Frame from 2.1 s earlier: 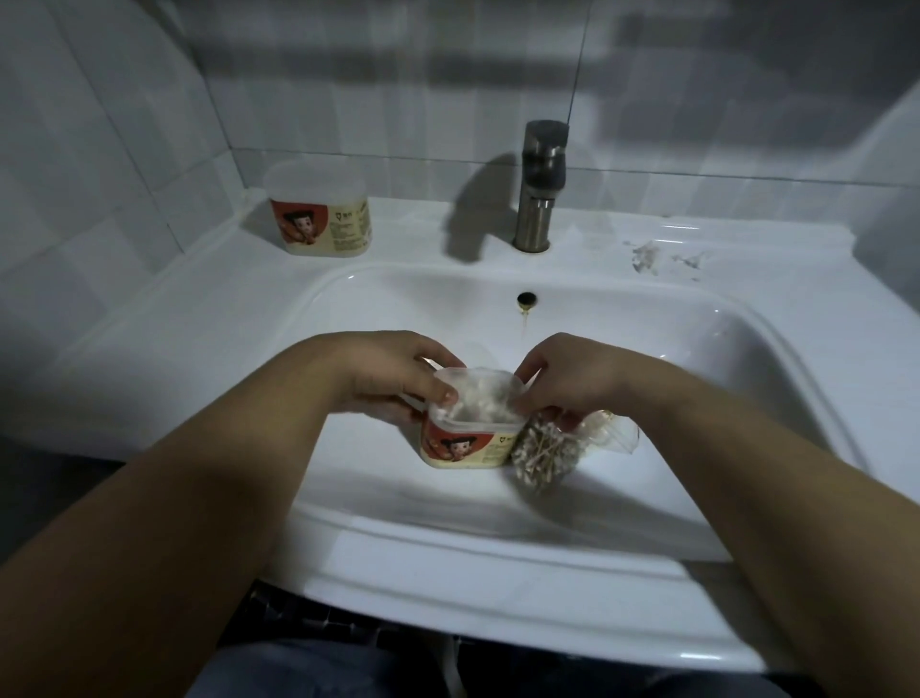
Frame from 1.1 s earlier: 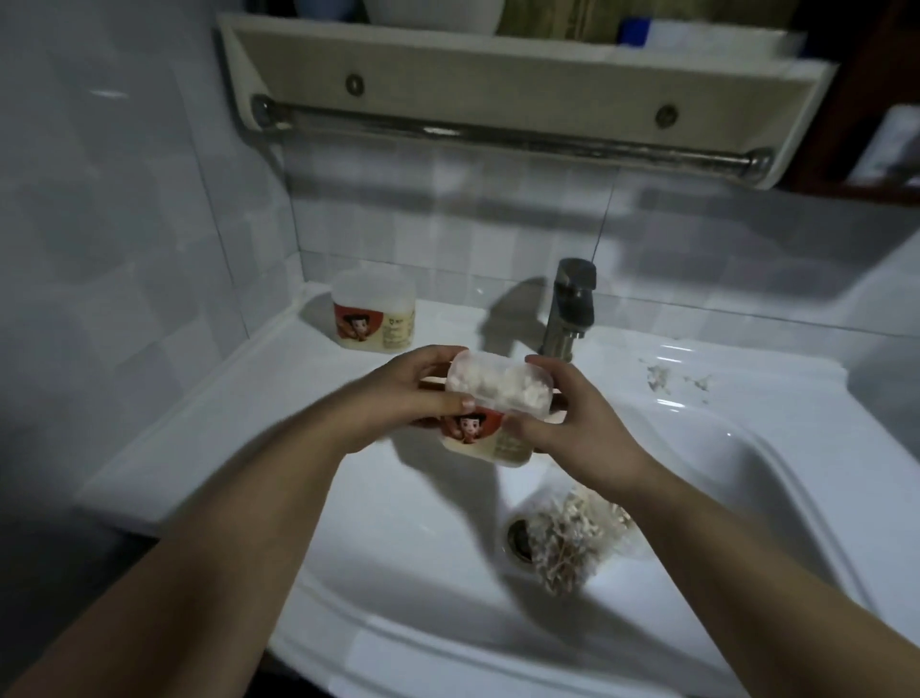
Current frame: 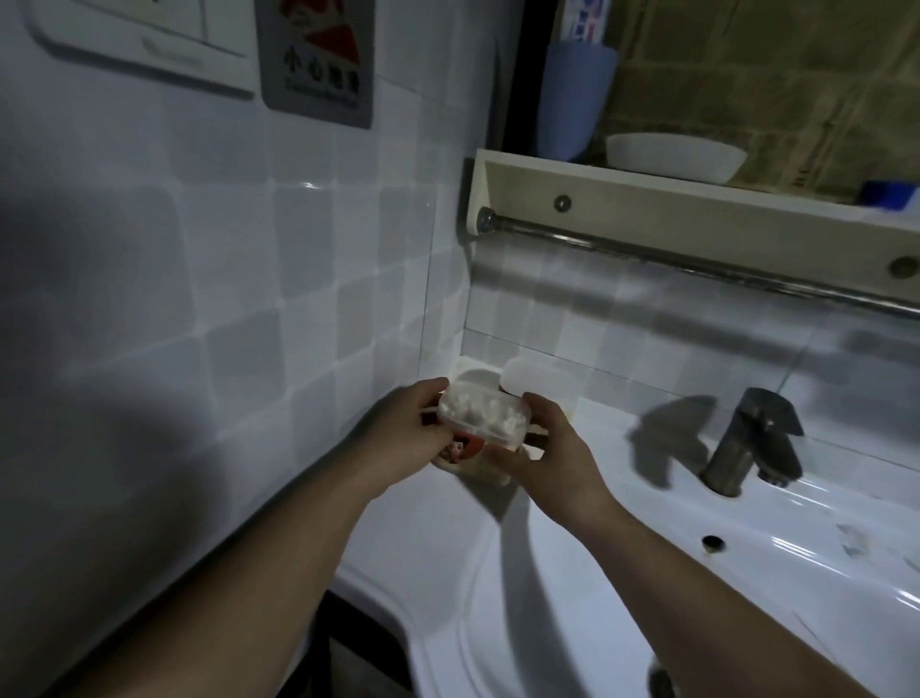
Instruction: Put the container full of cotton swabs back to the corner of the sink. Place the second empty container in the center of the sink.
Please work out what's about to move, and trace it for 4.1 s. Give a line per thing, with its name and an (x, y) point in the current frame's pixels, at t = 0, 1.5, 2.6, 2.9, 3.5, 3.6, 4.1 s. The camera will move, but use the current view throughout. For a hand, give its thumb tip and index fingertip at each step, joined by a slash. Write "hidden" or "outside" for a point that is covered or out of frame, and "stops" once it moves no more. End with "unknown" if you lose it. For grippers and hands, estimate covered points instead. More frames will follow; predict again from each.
empty plastic container with red and cream label: (539, 383) (675, 459) (707, 618) (714, 629) (657, 594) (648, 612) (655, 650)
left hand: (460, 430)/(467, 392) (688, 487)/(658, 396) outside/(696, 542) outside/(721, 568) (681, 657)/(638, 544) (675, 673)/(629, 557) (692, 646)/(628, 545)
right hand: (488, 446)/(518, 397) (717, 484)/(738, 454) (811, 559)/(762, 587) (815, 554)/(776, 611) (779, 652)/(755, 644) (780, 655)/(766, 653) (762, 643)/outside

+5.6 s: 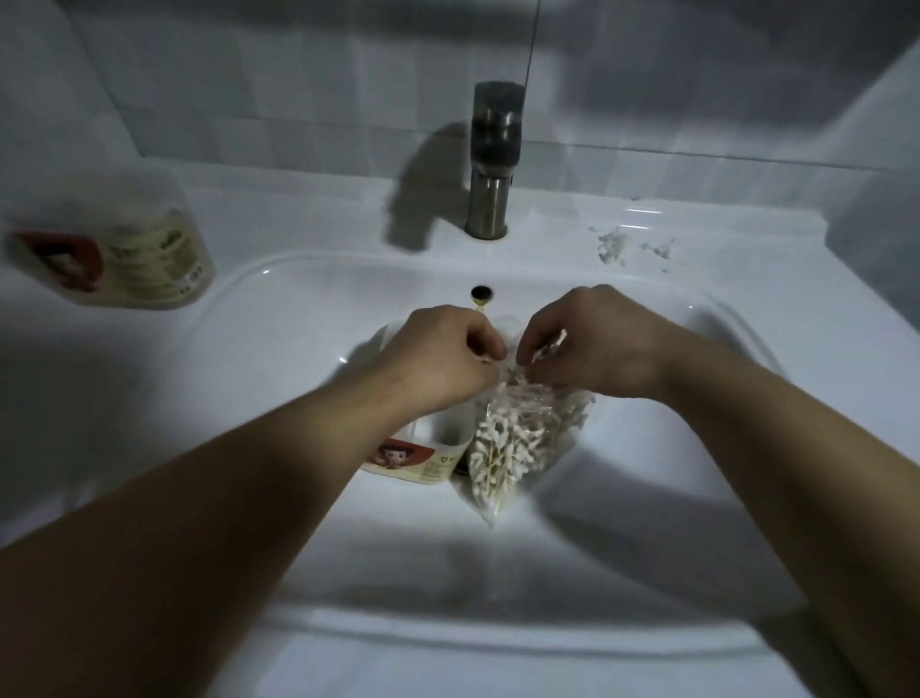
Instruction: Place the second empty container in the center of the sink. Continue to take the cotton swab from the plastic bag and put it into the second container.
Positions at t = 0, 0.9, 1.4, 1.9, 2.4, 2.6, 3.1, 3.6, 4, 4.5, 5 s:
bunch of wooden cotton swabs: hidden (512, 343) (514, 344) (496, 338) (470, 308) (474, 297) (493, 297) (505, 334) (479, 306) (454, 288) (487, 332)
left hand: (486, 369)/(506, 352) (538, 369)/(530, 329) (525, 360)/(531, 344) (496, 327)/(506, 303) (471, 316)/(487, 283) (464, 315)/(497, 290) (488, 289)/(514, 306) (493, 306)/(517, 319) (463, 281)/(495, 301) (474, 273)/(490, 297) (508, 281)/(523, 333)
right hand: (528, 366)/(515, 360) (519, 338)/(515, 323) (534, 319)/(532, 307) (556, 313)/(551, 304) (523, 361)/(516, 346) (527, 331)/(529, 320) (527, 322)/(530, 306) (514, 321)/(511, 305) (489, 373)/(499, 341) (539, 417)/(522, 414) (525, 363)/(521, 358)

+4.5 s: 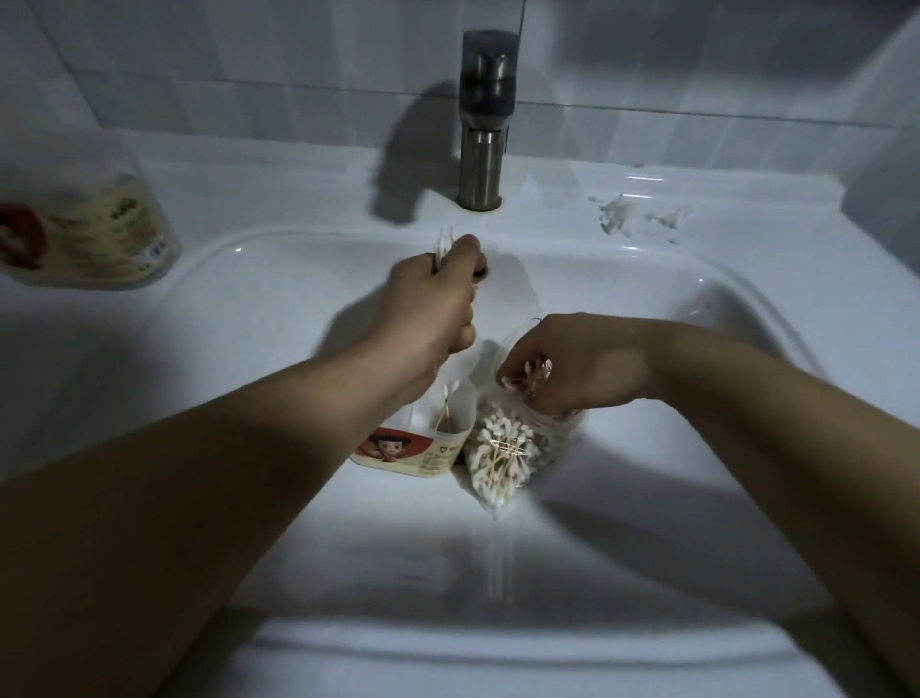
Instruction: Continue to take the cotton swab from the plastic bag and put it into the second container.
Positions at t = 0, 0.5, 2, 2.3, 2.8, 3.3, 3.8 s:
bunch of wooden cotton swabs: (444, 260) (481, 307) (482, 311) (488, 301) (478, 294) (493, 298) (475, 302)
left hand: (466, 243)/(484, 269) (504, 250)/(521, 308) (498, 286)/(527, 312) (506, 290)/(524, 313) (492, 278)/(510, 303) (518, 306)/(532, 322) (511, 282)/(518, 291)
right hand: (540, 399)/(521, 397) (524, 341)/(520, 336) (517, 319)/(517, 301) (524, 306)/(518, 283) (538, 256)/(524, 272) (517, 283)/(507, 307) (473, 380)/(473, 228)

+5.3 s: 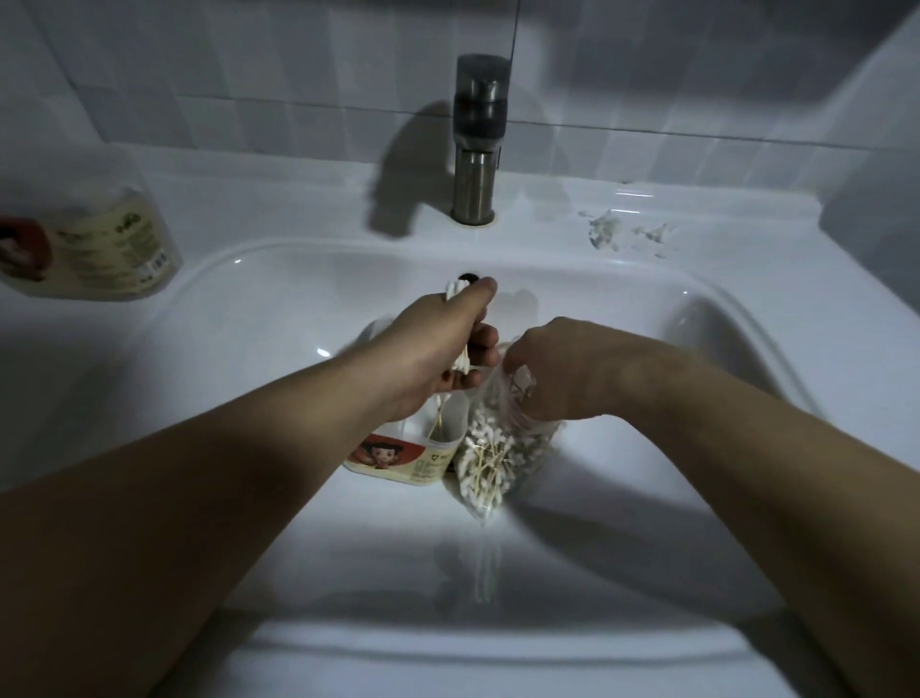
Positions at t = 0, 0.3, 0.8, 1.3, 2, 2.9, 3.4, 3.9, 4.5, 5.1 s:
clear plastic bag of cotton swabs: (502, 448) (502, 448) (502, 448) (505, 440) (521, 422) (521, 429) stops
bunch of wooden cotton swabs: (459, 328) (462, 329) (468, 330) (466, 311) (482, 329) (484, 341) (481, 339) (480, 332) (460, 316) (448, 311)
left hand: (492, 278)/(487, 313) (497, 280)/(492, 315) (503, 281)/(505, 320) (496, 297)/(499, 325) (527, 322)/(516, 352) (517, 369)/(535, 336) (506, 353)/(507, 341) (498, 326)/(510, 340) (494, 297)/(492, 319) (460, 295)/(479, 285)
right hand: (525, 395)/(508, 385) (519, 399)/(524, 405) (527, 405)/(535, 409) (517, 383)/(504, 390) (545, 356)/(536, 346) (540, 320)/(542, 327) (566, 301)/(559, 308) (540, 349)/(536, 355) (534, 341)/(528, 339) (531, 326)/(527, 325)

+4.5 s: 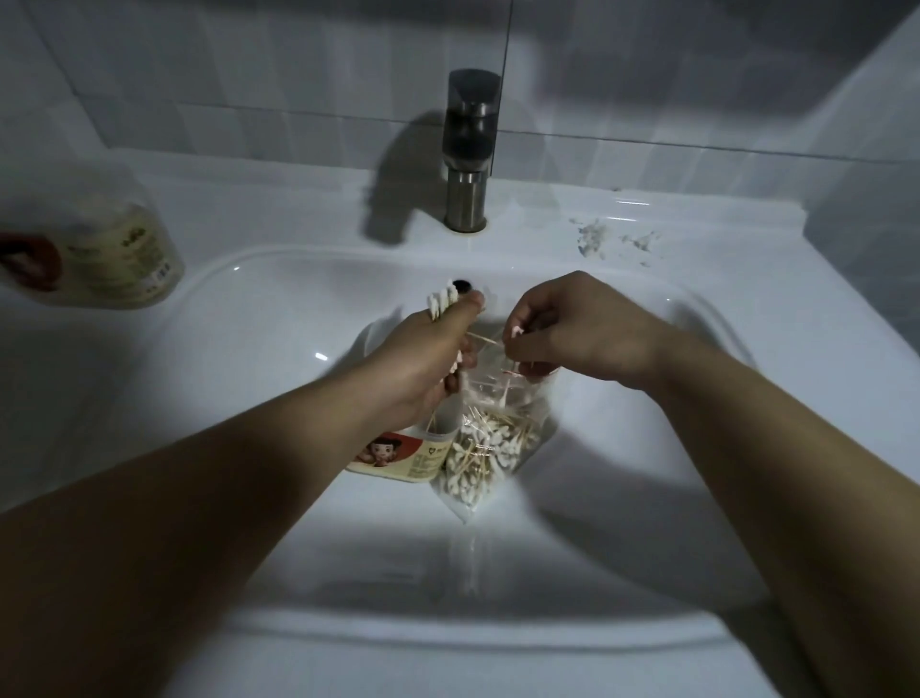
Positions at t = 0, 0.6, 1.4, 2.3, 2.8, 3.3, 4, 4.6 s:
bunch of wooden cotton swabs: (450, 324) (439, 318) (478, 331) (444, 312) (415, 295) (451, 315) (466, 336) (446, 326)
left hand: (482, 306)/(480, 327) (450, 303)/(468, 294) (498, 324)/(523, 338) (463, 284)/(479, 284) (421, 275)/(437, 271) (471, 292)/(493, 317) (500, 326)/(512, 335) (475, 305)/(483, 319)
right hand: (520, 349)/(514, 347) (517, 335)/(513, 335) (506, 319)/(507, 311) (477, 345)/(516, 377) (504, 355)/(507, 373) (465, 370)/(497, 335) (455, 395)/(448, 282) (517, 392)/(496, 394)

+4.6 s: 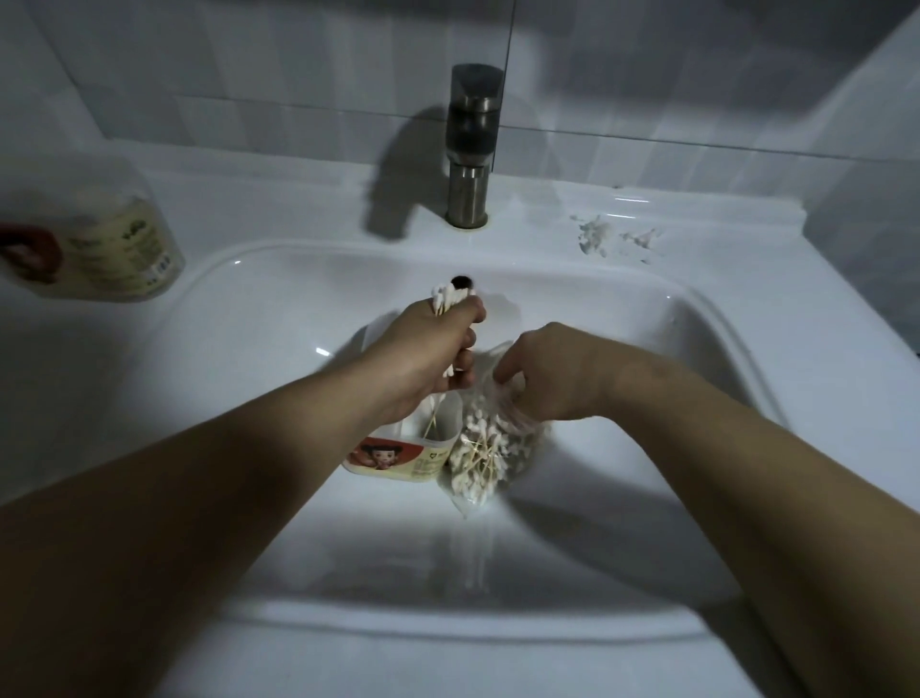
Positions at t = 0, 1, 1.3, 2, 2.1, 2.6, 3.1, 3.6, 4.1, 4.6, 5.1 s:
bunch of wooden cotton swabs: (447, 321) (458, 331) (477, 341) (460, 321) (468, 324) (486, 343) (487, 338) (474, 310) (448, 292) (453, 297) (448, 304)
left hand: (476, 300)/(484, 315) (488, 311)/(499, 334) (498, 337)/(497, 361) (503, 310)/(490, 341) (517, 316)/(503, 343) (520, 344)/(514, 364) (514, 345)/(519, 361) (489, 298)/(499, 328) (481, 274)/(492, 299) (485, 288)/(490, 302) (463, 277)/(488, 290)
right hand: (518, 388)/(497, 390) (522, 391)/(531, 407) (531, 372)/(514, 374) (537, 331)/(530, 326) (533, 331)/(524, 325) (523, 314)/(524, 324) (512, 302)/(507, 309) (541, 244)/(536, 246) (519, 275)/(514, 283) (506, 306)/(506, 272) (507, 275)/(492, 304)

